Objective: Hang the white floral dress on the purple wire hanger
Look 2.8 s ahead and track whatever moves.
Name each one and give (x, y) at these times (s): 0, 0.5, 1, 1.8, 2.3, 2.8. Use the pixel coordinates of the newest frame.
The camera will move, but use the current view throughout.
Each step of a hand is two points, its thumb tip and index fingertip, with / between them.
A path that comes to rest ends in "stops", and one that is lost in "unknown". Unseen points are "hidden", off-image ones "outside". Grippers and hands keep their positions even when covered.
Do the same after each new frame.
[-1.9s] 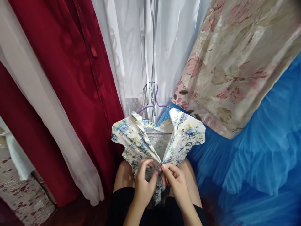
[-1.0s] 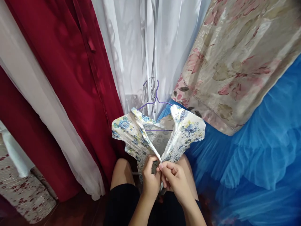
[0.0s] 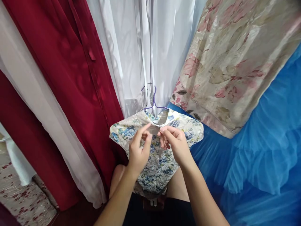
white floral dress: (155, 151) (151, 151) (162, 158) (161, 189) (180, 196) (169, 197)
left hand: (151, 143)/(151, 135) (118, 113)/(119, 115) (126, 151)/(125, 151) (162, 164)/(167, 165) (157, 188)/(156, 187) (136, 185)/(127, 187)
right hand: (161, 130)/(158, 137) (154, 145)/(156, 154) (168, 159)/(168, 167) (166, 173)/(155, 176) (205, 174)/(193, 167) (193, 194)/(189, 184)

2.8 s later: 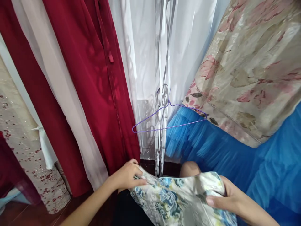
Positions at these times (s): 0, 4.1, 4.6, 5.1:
white floral dress: (181, 200) (157, 158) (158, 156) (159, 153)
left hand: (146, 183)/(138, 183) (128, 159)/(140, 151) (150, 161)/(146, 155) (149, 165)/(138, 160)
right hand: (209, 200)/(203, 190) (168, 168)/(167, 174) (165, 166)/(165, 172) (168, 170)/(166, 179)

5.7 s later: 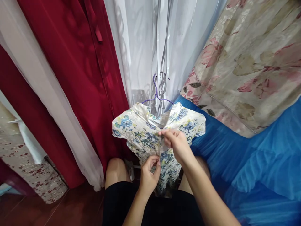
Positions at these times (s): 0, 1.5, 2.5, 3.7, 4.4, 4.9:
white floral dress: (158, 141) (161, 142) (194, 194) (152, 150) (160, 144) (120, 178)
purple wire hanger: (157, 105) (157, 105) (157, 105) (157, 105) (158, 99) (111, 137)
left hand: (160, 162)/(160, 160) (121, 133)/(122, 135) (173, 202)/(168, 194) (110, 121)/(110, 120) (133, 106)/(132, 104) (121, 106)/(131, 122)
right hand: (162, 131)/(166, 142) (171, 153)/(169, 159) (198, 174)/(197, 182) (178, 109)/(175, 110) (203, 101)/(196, 105) (156, 140)/(154, 130)

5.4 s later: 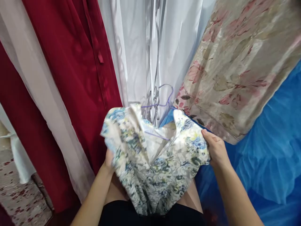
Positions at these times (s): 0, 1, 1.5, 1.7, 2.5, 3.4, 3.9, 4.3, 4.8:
white floral dress: (154, 163) (157, 156) (156, 155) (157, 155) (157, 156) (160, 153) (158, 148) (159, 154) (160, 151)
right hand: (200, 131)/(197, 136) (159, 180)/(167, 194) (163, 179)/(167, 192) (167, 174)/(167, 185) (160, 176)/(163, 184) (162, 185)/(165, 193) (166, 125)/(164, 128) (166, 128)/(165, 130) (165, 143)/(167, 149)

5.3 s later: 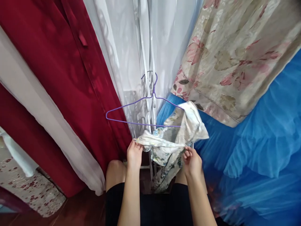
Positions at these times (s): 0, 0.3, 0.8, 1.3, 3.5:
white floral dress: (172, 146) (168, 167) (174, 184) (182, 164) (159, 144)
purple wire hanger: (150, 109) (150, 109) (150, 109) (150, 109) (155, 102)
left hand: (138, 139)/(139, 140) (161, 146)/(164, 148) (171, 164)/(172, 169) (131, 147)/(130, 151) (125, 113)/(121, 120)
right hand: (187, 147)/(187, 149) (187, 150)/(182, 151) (178, 163)/(174, 162) (201, 143)/(197, 143) unknown

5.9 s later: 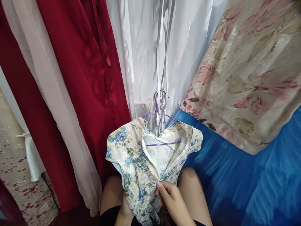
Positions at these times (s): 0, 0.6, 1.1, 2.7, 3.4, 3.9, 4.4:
white floral dress: (150, 168) (159, 163) (155, 157) (159, 154) (168, 186) (201, 173) (191, 181)
left hand: (136, 179)/(140, 164) (153, 189)/(152, 179) (159, 191)/(159, 197) (119, 143)/(117, 140) (168, 169)/(172, 168) (164, 186)/(166, 186) (163, 178)/(159, 184)
right hand: (157, 181)/(157, 197) (161, 187)/(158, 202) (159, 155)/(154, 165) (155, 161)/(155, 172) (164, 192)/(159, 183) (212, 156)/(209, 149) (213, 148)/(214, 149)

